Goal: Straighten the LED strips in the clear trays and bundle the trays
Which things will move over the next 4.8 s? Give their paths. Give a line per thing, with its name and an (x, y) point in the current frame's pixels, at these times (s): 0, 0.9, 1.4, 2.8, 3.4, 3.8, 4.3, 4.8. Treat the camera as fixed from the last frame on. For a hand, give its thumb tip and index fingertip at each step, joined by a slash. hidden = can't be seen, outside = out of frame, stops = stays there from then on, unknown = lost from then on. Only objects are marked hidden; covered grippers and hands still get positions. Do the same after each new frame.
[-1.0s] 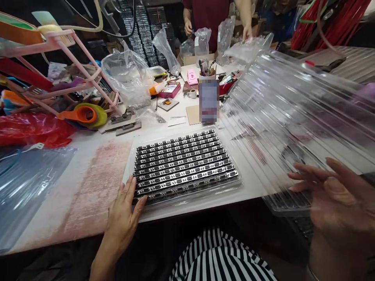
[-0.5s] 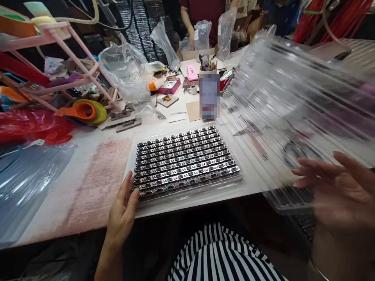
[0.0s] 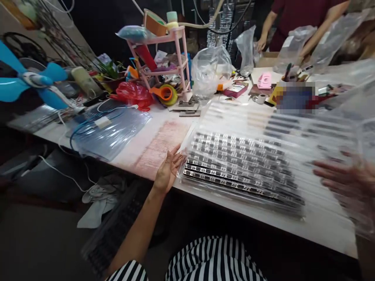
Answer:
clear ribbed plastic tray: (267, 156) (234, 162) (241, 181) (234, 168) (232, 173) (236, 173) (237, 169) (237, 169)
clear ribbed plastic tray: (240, 170) (233, 165) (239, 184) (234, 164) (230, 171) (236, 170) (244, 155) (130, 141)
set of black LED strips: (240, 166) (234, 162) (242, 181) (236, 165) (233, 170) (236, 169) (237, 165) (237, 165)
left hand: (169, 150)/(180, 145) (195, 156)/(196, 144) (187, 175)/(195, 162) unknown
right hand: (331, 160)/(321, 149) (289, 166)/(279, 151) (304, 170)/(287, 156) (295, 150)/(286, 156) (291, 180)/(287, 169) (292, 177)/(287, 167) unknown

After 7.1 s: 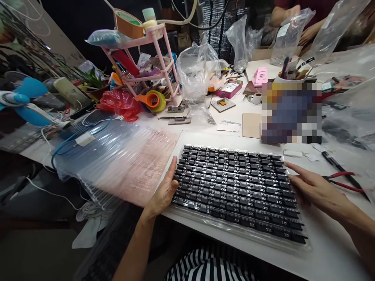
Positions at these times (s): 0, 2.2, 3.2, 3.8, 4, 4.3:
orange-handled blade: hidden (361, 215) (348, 177) (212, 136) (208, 136) (209, 135)
left hand: (177, 179)/(176, 159) (179, 156)/(184, 155) (190, 164)/(193, 151) (192, 167)/(194, 152) stops
right hand: (287, 173)/(282, 163) (340, 203)/(347, 214) (304, 171)/(312, 167) (200, 134)/(205, 121) (197, 136)/(204, 118) (197, 137)/(204, 119)

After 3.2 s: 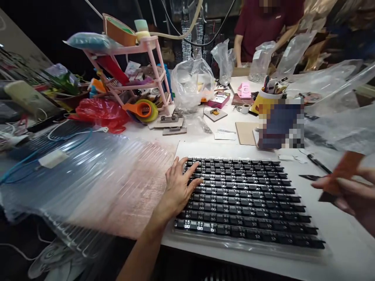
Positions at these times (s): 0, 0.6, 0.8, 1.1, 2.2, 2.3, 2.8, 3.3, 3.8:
orange-handled blade: (341, 176) (212, 145) (208, 145) (209, 144) (263, 133) (290, 140) (319, 157) (329, 168) (304, 177)
left hand: (200, 179)/(198, 163) (202, 182)/(200, 165) (203, 182)/(200, 164) (204, 183)/(201, 164) (202, 181)/(201, 164) (199, 178)/(198, 161) (194, 170)/(186, 155) (196, 207)/(187, 180) (207, 217)/(198, 187)
right hand: (316, 176)/(317, 171) (208, 145)/(209, 132) (204, 147)/(207, 129) (204, 148)/(206, 130) (262, 134)/(263, 116) (286, 138)/(288, 123) (318, 154)/(318, 140) (319, 166)/(311, 155) (299, 196)/(301, 183)

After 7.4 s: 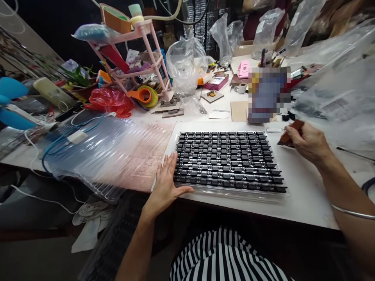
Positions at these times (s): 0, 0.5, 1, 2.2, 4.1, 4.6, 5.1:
clear ribbed plastic tray: (111, 155) (111, 155) (111, 155) (111, 155) (111, 140) (233, 163) (226, 161)
orange-handled blade: hidden (291, 133) (290, 131) (289, 131) hidden hidden (294, 141)
left hand: (192, 187)/(176, 153) (199, 185)/(188, 158) (219, 186)/(212, 161) (228, 186)/(229, 163) (89, 187)/(91, 181) (168, 163)/(170, 160) (175, 150)/(178, 144)

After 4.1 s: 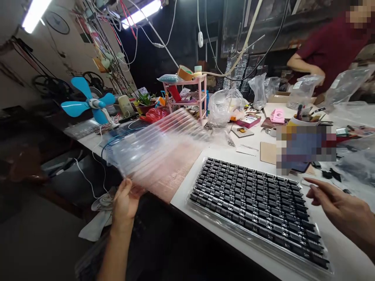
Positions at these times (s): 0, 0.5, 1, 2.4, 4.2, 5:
clear ribbed plastic tray: (252, 205) (252, 205) (250, 206) outside hidden hidden
clear ribbed plastic tray: (158, 148) (256, 208) (249, 201) hidden hidden hidden
set of black LED strips: (252, 200) (252, 200) (250, 202) outside hidden hidden
small white paper label: hidden hidden hidden hidden (322, 183) (307, 171)
left hand: (135, 179)/(135, 175) (195, 181)/(196, 178) (202, 172)/(205, 166) outside unknown
right hand: (311, 190)/(304, 179) (321, 207)/(321, 193) (308, 208)/(305, 199) unknown

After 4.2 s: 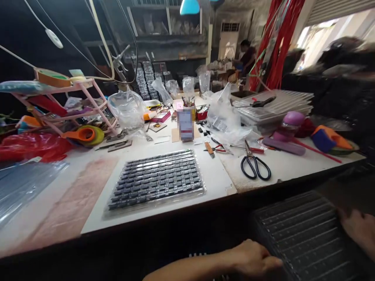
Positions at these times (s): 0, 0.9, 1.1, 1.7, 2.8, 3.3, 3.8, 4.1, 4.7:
clear ribbed plastic tray: (311, 237) (226, 175) stops
set of black LED strips: (311, 240) (269, 201) stops
black pen: (216, 142) (216, 142) (216, 142) (215, 142) (209, 185) (223, 178) (223, 170) (223, 172) (220, 171)
small white paper label: (199, 142) (194, 139) (188, 157) (197, 177) (198, 179) stops
left hand: (281, 262)/(275, 270) (183, 189)/(187, 179) (184, 167)/(185, 172) (197, 197)/(199, 178) (196, 199)/(200, 181) (204, 213)/(205, 187) (201, 215)/(206, 189) (202, 216)/(207, 189) (200, 212)/(206, 189)

